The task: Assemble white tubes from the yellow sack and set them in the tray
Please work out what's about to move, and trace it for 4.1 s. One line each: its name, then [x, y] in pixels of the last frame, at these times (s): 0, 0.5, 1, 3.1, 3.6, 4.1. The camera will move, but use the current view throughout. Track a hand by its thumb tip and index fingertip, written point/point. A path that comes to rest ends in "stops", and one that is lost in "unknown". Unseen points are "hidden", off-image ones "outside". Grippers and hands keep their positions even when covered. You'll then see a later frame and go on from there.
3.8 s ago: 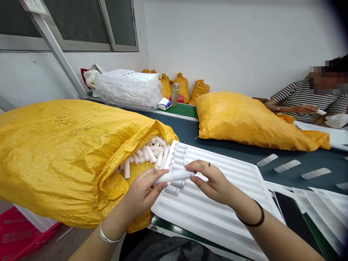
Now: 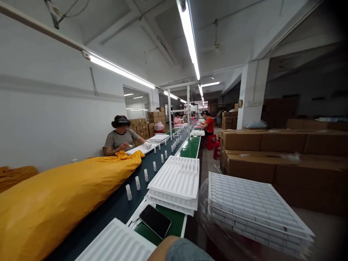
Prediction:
white plastic tube: hidden hidden hidden hidden [98, 211] outside
white printed cap: hidden hidden hidden outside [122, 207] hidden

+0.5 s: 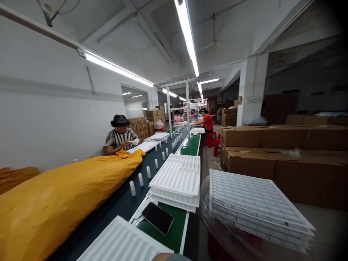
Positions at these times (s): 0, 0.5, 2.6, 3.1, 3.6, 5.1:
white plastic tube: hidden hidden hidden [102, 208] [63, 259] [63, 259]
white printed cap: hidden hidden hidden [124, 204] hidden outside

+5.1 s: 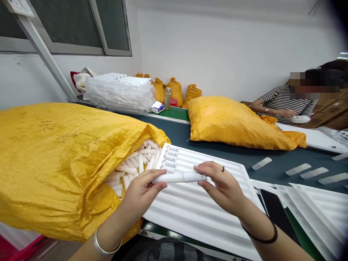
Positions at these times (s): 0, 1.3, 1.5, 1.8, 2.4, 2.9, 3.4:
white plastic tube: [167, 178] [177, 179] [180, 179] [183, 180] [181, 179] [244, 150] hidden
white printed cap: [195, 176] [200, 180] [199, 179] [197, 180] [197, 180] [249, 152] hidden
left hand: [165, 183]/[167, 172] [177, 186]/[181, 173] [177, 184]/[184, 174] [177, 186]/[187, 176] [179, 186]/[185, 176] [145, 169]/[144, 160] [139, 168]/[139, 164]
right hand: [201, 181]/[193, 170] [206, 182]/[201, 173] [204, 177]/[199, 175] [203, 175]/[199, 180] [202, 190]/[196, 171] [237, 154]/[240, 151] [244, 162]/[245, 166]

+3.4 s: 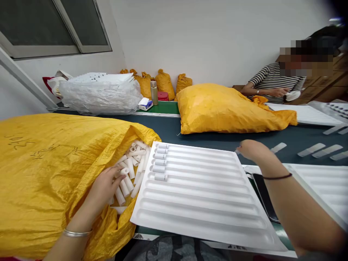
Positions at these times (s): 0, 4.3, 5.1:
white plastic tube: [125, 172] [269, 146] [269, 146]
right hand: [233, 150]/[234, 154] [274, 169]/[271, 163] [265, 200]/[260, 193]

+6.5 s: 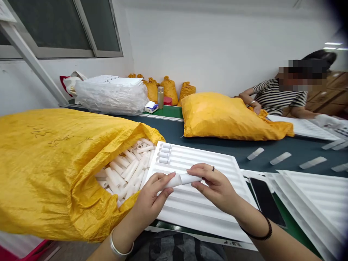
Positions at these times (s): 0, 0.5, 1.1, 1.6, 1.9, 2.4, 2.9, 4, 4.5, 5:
white plastic tube: [171, 182] [183, 186] [202, 175] [247, 148] [251, 147] [267, 145] stops
white printed cap: [190, 178] [206, 183] [220, 176] [242, 152] [246, 151] [260, 148] stops
white plastic tube: hidden hidden hidden hidden [140, 167] [146, 160] [147, 165] [180, 168] [192, 177] [250, 142]
white printed cap: [163, 160] [163, 160] [163, 160] [163, 160] [163, 160] [170, 158] [166, 160] [198, 164] [202, 179] [244, 147]
left hand: [170, 189]/[175, 174] [171, 185]/[172, 175] [185, 189]/[189, 178] [129, 176]/[127, 175] [136, 170]/[133, 172] [142, 165]/[141, 159] [150, 171]/[150, 162] [171, 178]/[170, 169] [178, 190]/[179, 170] [137, 180]/[134, 183]
right hand: [195, 183]/[188, 173] [210, 186]/[205, 178] [209, 190]/[203, 178] [238, 150]/[240, 151] [228, 155]/[228, 158] [171, 159]/[169, 158] [167, 163]/[166, 160] [202, 167]/[197, 160] [199, 183]/[195, 176] unknown

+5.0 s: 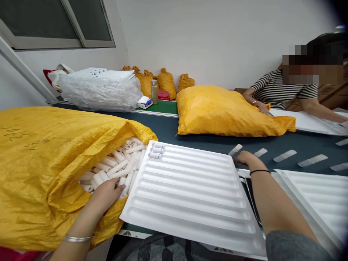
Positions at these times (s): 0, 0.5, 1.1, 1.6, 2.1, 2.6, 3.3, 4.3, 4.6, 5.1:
white plastic tube: [121, 183] [115, 175] [137, 181] [153, 186] [165, 194] [234, 155] stops
white printed cap: [156, 155] [154, 156] [171, 172] [183, 177] [182, 191] [228, 161] stops
white plastic tube: hidden hidden hidden hidden hidden [123, 171] [115, 170] [161, 191] [192, 159] [240, 149]
white printed cap: [157, 150] [157, 150] [157, 150] [157, 150] [157, 150] [157, 150] [157, 153] [176, 187] [200, 161] [234, 154]
left hand: [124, 184]/[121, 187] [133, 173]/[133, 164] [149, 180]/[149, 170] [155, 189]/[160, 177] [159, 192]/[162, 171] [122, 175]/[124, 169] [119, 168]/[112, 162] [158, 196]/[167, 185] [149, 176]/[147, 157] [121, 167]/[121, 164]

